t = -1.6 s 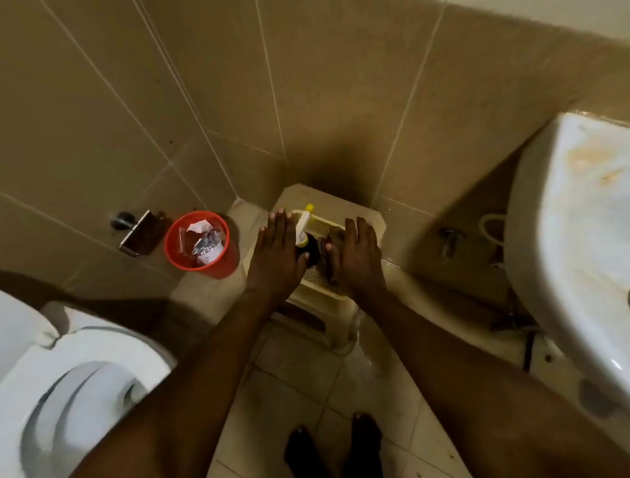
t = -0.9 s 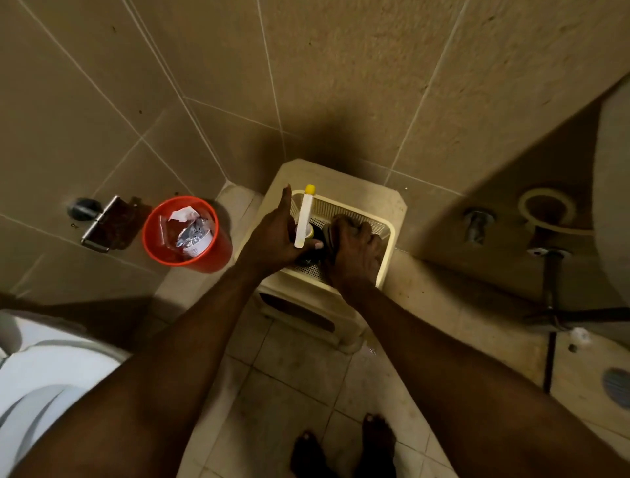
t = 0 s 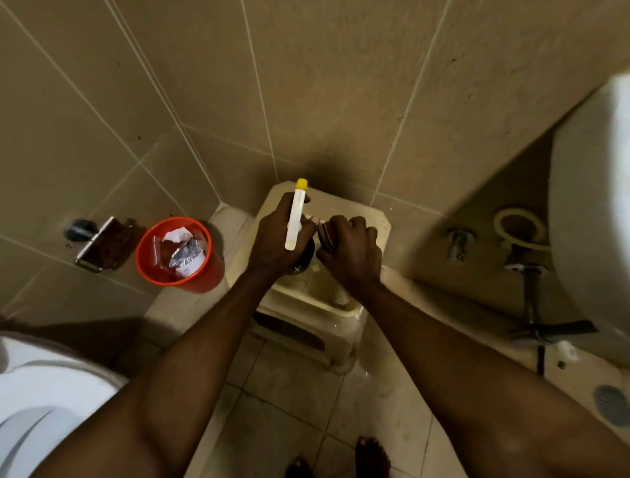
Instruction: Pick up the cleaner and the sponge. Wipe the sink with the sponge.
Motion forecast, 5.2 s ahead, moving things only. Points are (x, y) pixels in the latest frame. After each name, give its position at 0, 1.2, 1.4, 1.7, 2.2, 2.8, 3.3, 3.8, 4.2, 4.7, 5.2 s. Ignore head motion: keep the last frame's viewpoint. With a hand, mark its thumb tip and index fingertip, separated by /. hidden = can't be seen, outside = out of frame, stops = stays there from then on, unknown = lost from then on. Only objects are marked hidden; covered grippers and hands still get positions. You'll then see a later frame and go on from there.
black spray bottle with white and yellow trigger: (299, 241) hidden hidden hidden outside outside outside outside outside outside outside
brown and red folded sponge: (330, 239) hidden hidden hidden outside outside outside outside outside outside outside

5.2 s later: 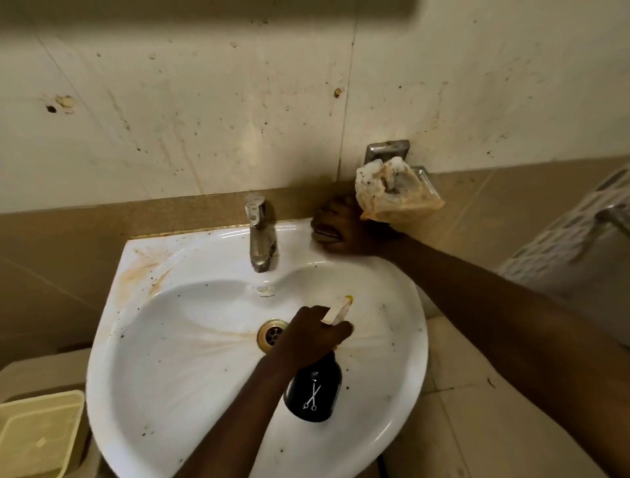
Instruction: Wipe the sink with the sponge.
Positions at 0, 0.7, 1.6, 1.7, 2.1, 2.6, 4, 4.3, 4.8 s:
black spray bottle with white and yellow trigger: (315, 376) (312, 376) (288, 387) (294, 388) (307, 399) (285, 397) (295, 374) (285, 374) (288, 397)
brown and red folded sponge: (330, 231) (355, 263) (371, 283) (368, 280) (368, 267) (371, 316) (346, 276) (358, 291) (360, 322)
left hand: (351, 324)/(337, 336) (361, 335)/(342, 340) (344, 351)/(333, 348) (350, 353)/(336, 353) (364, 364)/(351, 360) (344, 364)/(332, 361) (313, 319)/(301, 335) (305, 320)/(295, 334) (326, 346)/(319, 353)
right hand: (321, 242)/(323, 226) (344, 266)/(348, 253) (363, 291)/(364, 271) (360, 287)/(361, 268) (359, 274)/(369, 258) (362, 321)/(373, 309) (329, 280)/(321, 275) (339, 305)/(343, 296) (353, 335)/(356, 317)

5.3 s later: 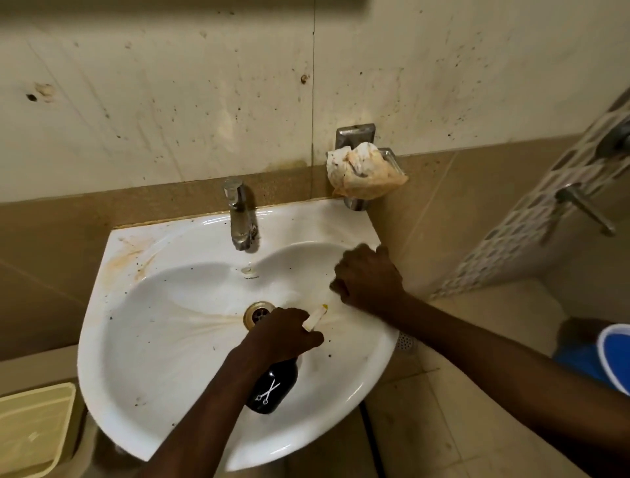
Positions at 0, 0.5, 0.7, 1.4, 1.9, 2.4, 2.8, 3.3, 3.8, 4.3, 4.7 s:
black spray bottle with white and yellow trigger: (274, 377) (270, 389) (267, 386) (246, 388) (264, 383) (264, 390) (262, 390) (244, 398) (233, 421) (219, 406) (223, 410)
brown and red folded sponge: (349, 284) (354, 321) (354, 290) (344, 296) (346, 303) (351, 294) (348, 308) (341, 345) (344, 339) (338, 331) (334, 309)
left hand: (321, 333)/(305, 337) (329, 355)/(320, 350) (326, 347)/(312, 337) (304, 355)/(297, 339) (316, 334)/(292, 337) (320, 354)/(300, 352) (317, 358)/(305, 355) (302, 378)/(295, 368) (296, 410)/(291, 391) (273, 393)/(265, 381) (282, 393)/(272, 387)
right hand: (341, 290)/(352, 280) (343, 333)/(358, 316) (342, 295)/(355, 286) (335, 295)/(344, 287) (336, 299)/(348, 295) (346, 300)/(352, 289) (330, 310)/(343, 299) (324, 357)/(343, 341) (331, 348)/(347, 334) (325, 334)/(342, 323) (328, 320)/(335, 300)

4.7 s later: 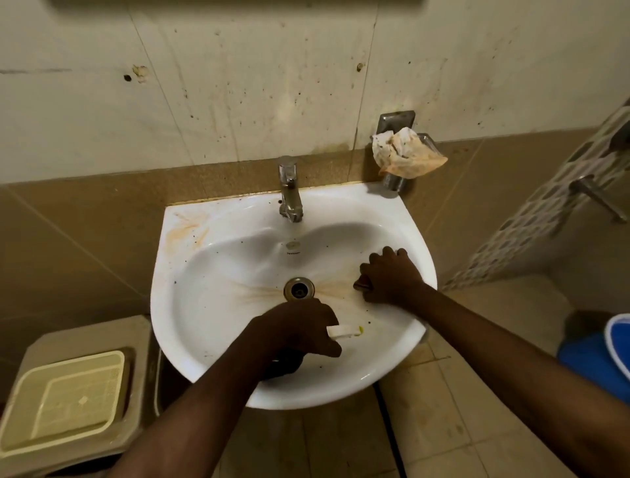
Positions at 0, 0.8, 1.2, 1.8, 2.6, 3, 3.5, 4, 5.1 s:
black spray bottle with white and yellow trigger: (285, 361) (260, 371) (258, 386) (253, 375) (228, 352) (222, 347) (205, 342) (190, 370) (137, 408)
brown and red folded sponge: (370, 283) (360, 337) (373, 335) (367, 319) (328, 311) (343, 346) (308, 358) (320, 350) (270, 364)
left hand: (336, 348)/(327, 343) (316, 358)/(307, 356) (317, 376)/(308, 370) (309, 374)/(304, 363) (287, 353)/(290, 328) (286, 369)/(291, 340) (269, 361)/(263, 348) (253, 400)/(258, 368) (196, 401)/(195, 378)
right hand: (365, 292)/(370, 276) (354, 347)/(366, 344) (370, 347)/(377, 348) (359, 327)/(369, 323) (317, 320)/(326, 310) (340, 364)/(329, 355) (301, 374)/(297, 363) (311, 364)/(310, 356) (262, 384)/(251, 369)

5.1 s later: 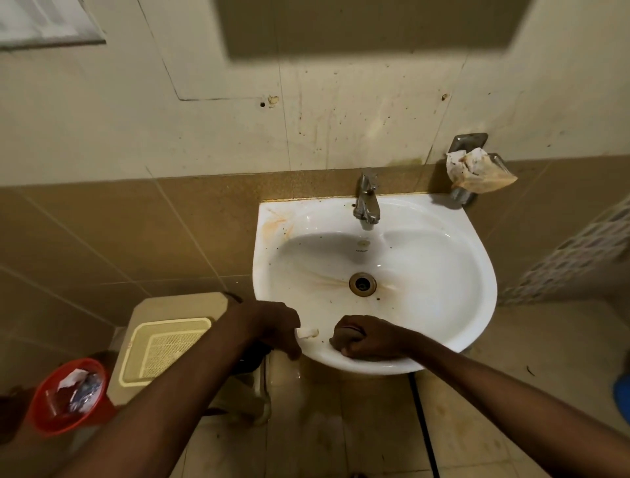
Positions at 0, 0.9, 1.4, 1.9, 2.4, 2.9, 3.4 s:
black spray bottle with white and yellow trigger: (252, 355) (217, 339) (195, 326) (184, 294) (193, 260) (205, 238) (212, 221)
brown and red folded sponge: (350, 337) (306, 326) (284, 330) (245, 292) (247, 266) (249, 264) (250, 235)
left hand: (296, 356)/(290, 340) (269, 327)/(265, 318) (248, 312)/(250, 305) (240, 271)/(238, 271) (242, 249)/(234, 254) (246, 229)/(248, 233) (258, 216)/(250, 220)
right hand: (345, 352)/(335, 339) (299, 337)/(295, 332) (274, 345)/(271, 324) (227, 295)/(250, 280) (227, 263)/(253, 262) (239, 266)/(253, 261) (244, 234)/(258, 237)

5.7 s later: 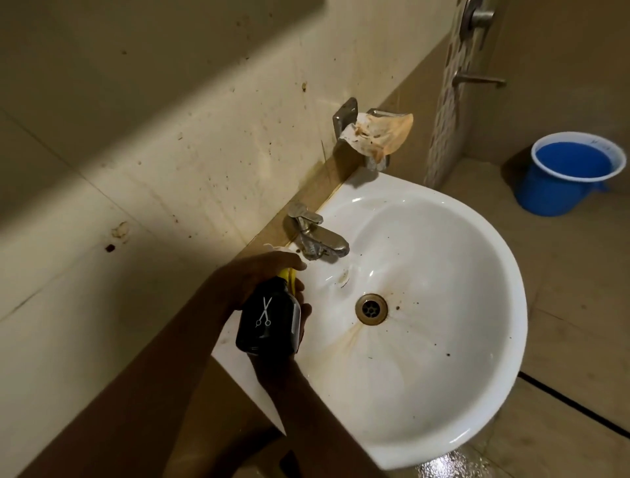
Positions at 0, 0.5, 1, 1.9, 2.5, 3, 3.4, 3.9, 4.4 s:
black spray bottle with white and yellow trigger: hidden hidden (277, 406) (337, 477) outside outside outside outside outside
brown and red folded sponge: hidden hidden (281, 286) (298, 368) (310, 376) (382, 404) (358, 389) (403, 382) (389, 381)

